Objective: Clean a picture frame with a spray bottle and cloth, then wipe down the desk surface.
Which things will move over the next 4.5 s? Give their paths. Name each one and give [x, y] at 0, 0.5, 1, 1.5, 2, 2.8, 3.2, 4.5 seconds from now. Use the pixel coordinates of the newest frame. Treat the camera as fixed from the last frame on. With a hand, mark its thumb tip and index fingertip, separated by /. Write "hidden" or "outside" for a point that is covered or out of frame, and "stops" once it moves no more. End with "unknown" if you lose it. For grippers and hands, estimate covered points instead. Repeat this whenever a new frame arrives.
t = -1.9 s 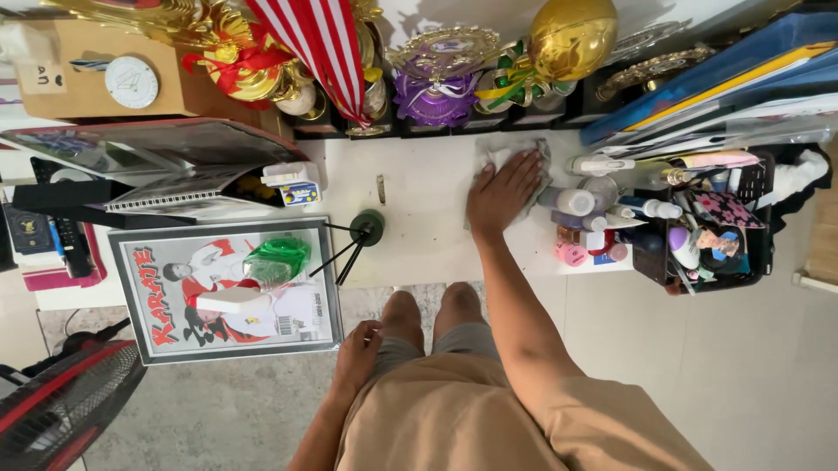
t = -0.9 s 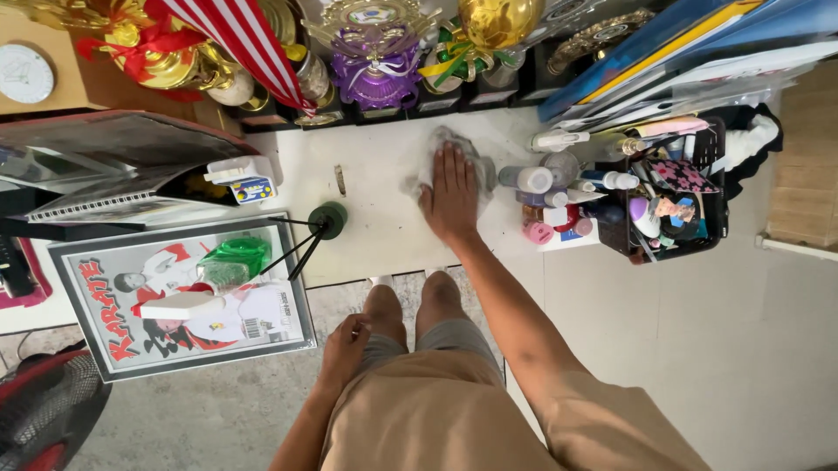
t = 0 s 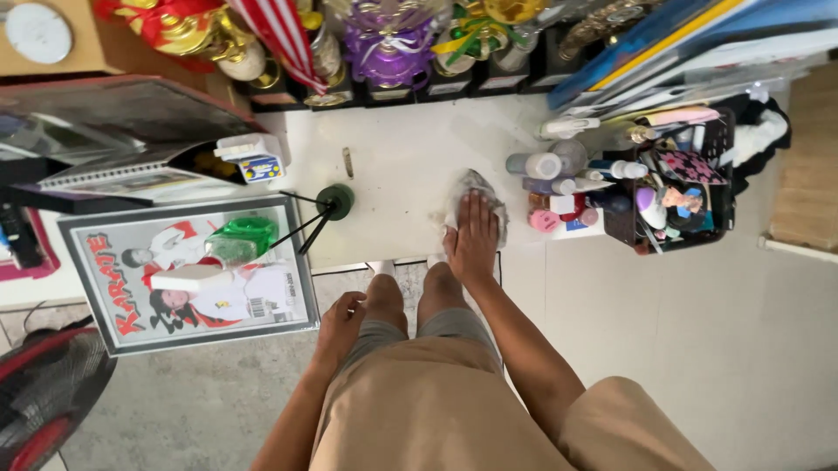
gray-white wiping cloth: [474, 207] [413, 204] [362, 220] [416, 216] [357, 219] [397, 201] [396, 189] [375, 207]
left hand: [361, 306]/[362, 296] [360, 317]/[359, 308] [365, 320]/[361, 312] [370, 319]/[367, 313] [371, 310]/[368, 303] [369, 261]/[367, 254] [367, 262]/[366, 255] [360, 278]/[357, 272]
right hand: [448, 229]/[464, 197] [388, 238]/[381, 202] [349, 259]/[325, 227] [417, 253]/[392, 226] [357, 256]/[332, 229] [386, 230]/[370, 202] [376, 218]/[368, 184] [377, 240]/[352, 219]

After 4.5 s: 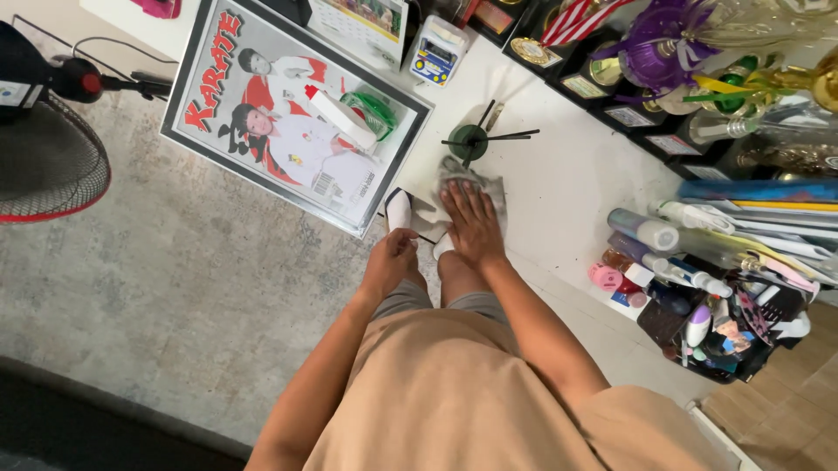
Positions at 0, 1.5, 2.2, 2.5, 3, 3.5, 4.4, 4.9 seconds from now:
gray-white wiping cloth: [470, 194] [566, 201] [572, 206] [595, 178] [595, 169] [556, 146] [551, 135] [602, 162]
left hand: [415, 244]/[414, 236] [471, 233]/[473, 226] [536, 216]/[546, 209] [554, 196]/[566, 189] [566, 205]/[585, 192] [527, 188]/[542, 176] [495, 182]/[508, 176] [500, 191]/[515, 188]
right hand: [449, 221]/[444, 190] [556, 196]/[590, 188] [533, 212]/[565, 192] [569, 170]/[608, 163] [582, 160]/[617, 152] [515, 143]/[535, 117] [515, 134]/[543, 107] [597, 149]/[629, 151]

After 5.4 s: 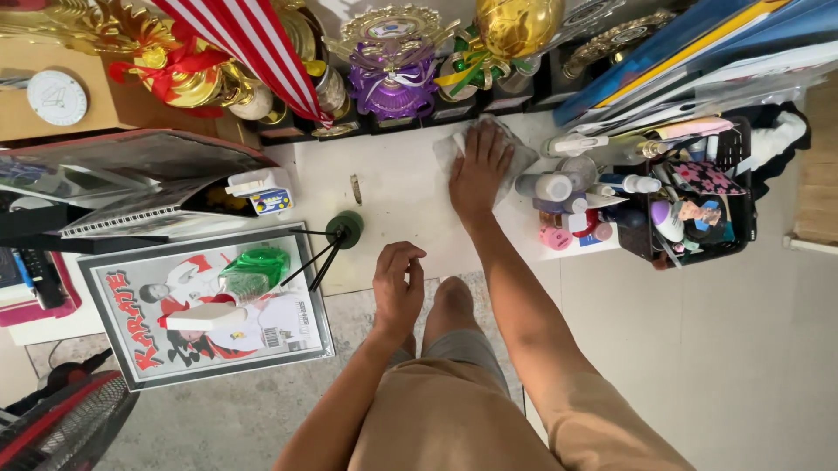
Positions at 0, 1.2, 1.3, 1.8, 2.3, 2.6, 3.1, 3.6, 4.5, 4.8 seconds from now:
gray-white wiping cloth: [484, 154] [474, 273] [475, 275] [473, 266] [451, 256] [411, 233] [370, 186] [392, 155] [516, 230] [519, 246]
left hand: [413, 261]/[420, 255] [443, 274]/[452, 258] [460, 276]/[452, 262] [449, 280]/[447, 256] [454, 304]/[436, 274] [405, 302]/[402, 287] [395, 319]/[398, 305] [398, 316]/[401, 305] [436, 303]/[443, 292] [435, 299]/[440, 289]
right hand: [461, 155]/[476, 126] [516, 246]/[476, 236] [491, 268]/[476, 240] [493, 265]/[483, 238] [455, 257]/[453, 229] [419, 244]/[424, 207] [380, 225]/[364, 198] [387, 195]/[383, 159] [499, 264]/[507, 232] [518, 265]/[509, 236]

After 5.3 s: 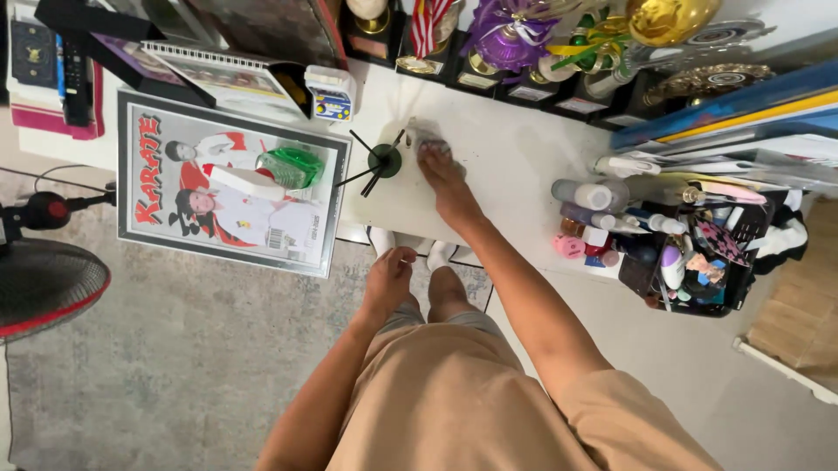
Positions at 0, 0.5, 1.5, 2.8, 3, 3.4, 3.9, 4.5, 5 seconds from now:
gray-white wiping cloth: [431, 144] [483, 208] [550, 209] [313, 261] [284, 235] [254, 220] [225, 183] [212, 161] [252, 214]
framed karate picture: [232, 184] [232, 184] [232, 184] [232, 184] [222, 198] [216, 192] [153, 225] outside outside
green spray bottle with white nozzle: [278, 171] [278, 171] [278, 171] [278, 171] [270, 177] [258, 168] [221, 133] [204, 123] hidden
left hand: [406, 265]/[411, 255] [420, 259]/[423, 253] [475, 273]/[480, 266] [298, 276]/[287, 280] [271, 254]/[260, 264] [247, 241]/[256, 239] [185, 283]/[194, 281] [30, 346]/[43, 332] outside
right hand: [441, 180]/[421, 157] [496, 217]/[481, 191] [545, 247]/[538, 219] [294, 238]/[305, 205] [267, 201]/[288, 160] [240, 185]/[242, 155] [204, 147]/[218, 131] [185, 130]/[196, 117] [217, 168]/[226, 146]

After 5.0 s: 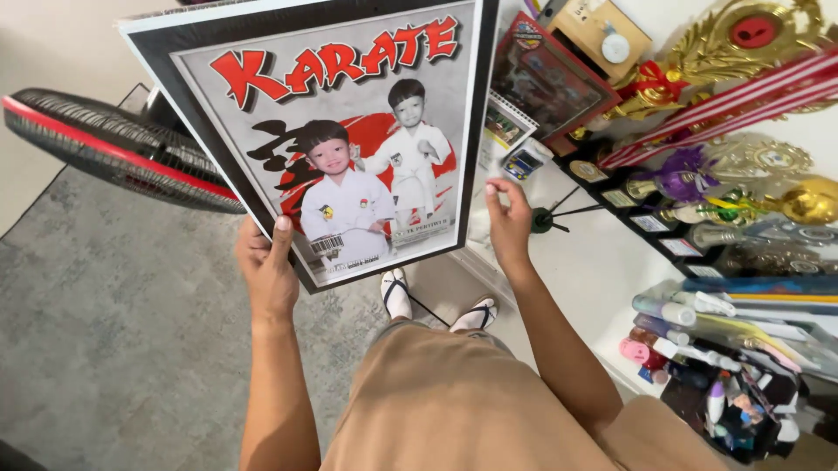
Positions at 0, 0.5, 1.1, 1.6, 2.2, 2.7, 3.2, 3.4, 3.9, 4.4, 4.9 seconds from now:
gray-white wiping cloth: [481, 230] [682, 316] [820, 347] [761, 325] [749, 316] [739, 314] [750, 314] [761, 316] [693, 311] [536, 282] [459, 259]
framed karate picture: [340, 137] [610, 147] [817, 224] [732, 225] [702, 224] [701, 228] [708, 223] [714, 223] [726, 214] stops
left hand: [283, 219]/[284, 212] [512, 187]/[512, 177] [767, 227]/[773, 196] [702, 210]/[708, 184] [660, 204]/[663, 175] [674, 206]/[673, 176] [672, 209]/[669, 176] [673, 213]/[670, 172] [719, 315]/[720, 279] [527, 266]/[527, 261] [461, 235]/[456, 239]
right hand: [485, 190]/[493, 178] [715, 278]/[720, 265] outside [790, 294]/[802, 292] [766, 287]/[773, 287] [763, 285]/[772, 285] [770, 286]/[785, 281] [778, 287]/[796, 284] [696, 281]/[687, 284] [559, 266]/[557, 263] [506, 178]/[534, 151]

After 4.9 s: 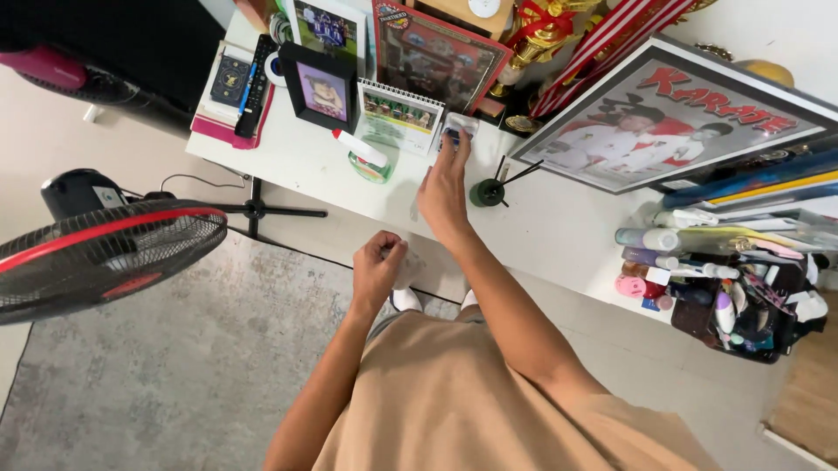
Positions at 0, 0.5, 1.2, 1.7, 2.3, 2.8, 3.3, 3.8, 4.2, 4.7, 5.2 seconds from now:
gray-white wiping cloth: [407, 268] [386, 277] [401, 286] [504, 286] [579, 253] [572, 253] [590, 274] [550, 265] [480, 256] [423, 250] [419, 255]
green spray bottle with white nozzle: [367, 160] [367, 160] [367, 160] [367, 160] [367, 160] [367, 160] [367, 160] [367, 160] [367, 160] [375, 151] [290, 196]
small white box with blue and yellow label: [457, 132] [461, 124] [425, 188] [530, 239] [578, 197] [584, 195] [584, 183] stops
left hand: [400, 243]/[399, 248] [384, 253]/[381, 257] [403, 256]/[396, 255] [519, 262]/[513, 249] [599, 228]/[581, 203] [592, 225]/[573, 200] [590, 248]/[582, 238] [518, 265]/[521, 253] [452, 250]/[452, 244] [387, 149]/[352, 133] [284, 192]/[272, 179]
right hand: [427, 170]/[440, 136] [452, 145]/[466, 111] [433, 190]/[445, 177] [560, 240]/[569, 232] [621, 195]/[635, 182] [630, 206]/[664, 176] [608, 253]/[592, 248] [566, 248]/[555, 245] [490, 243]/[475, 241] [431, 230]/[435, 237] [429, 239]/[431, 237]

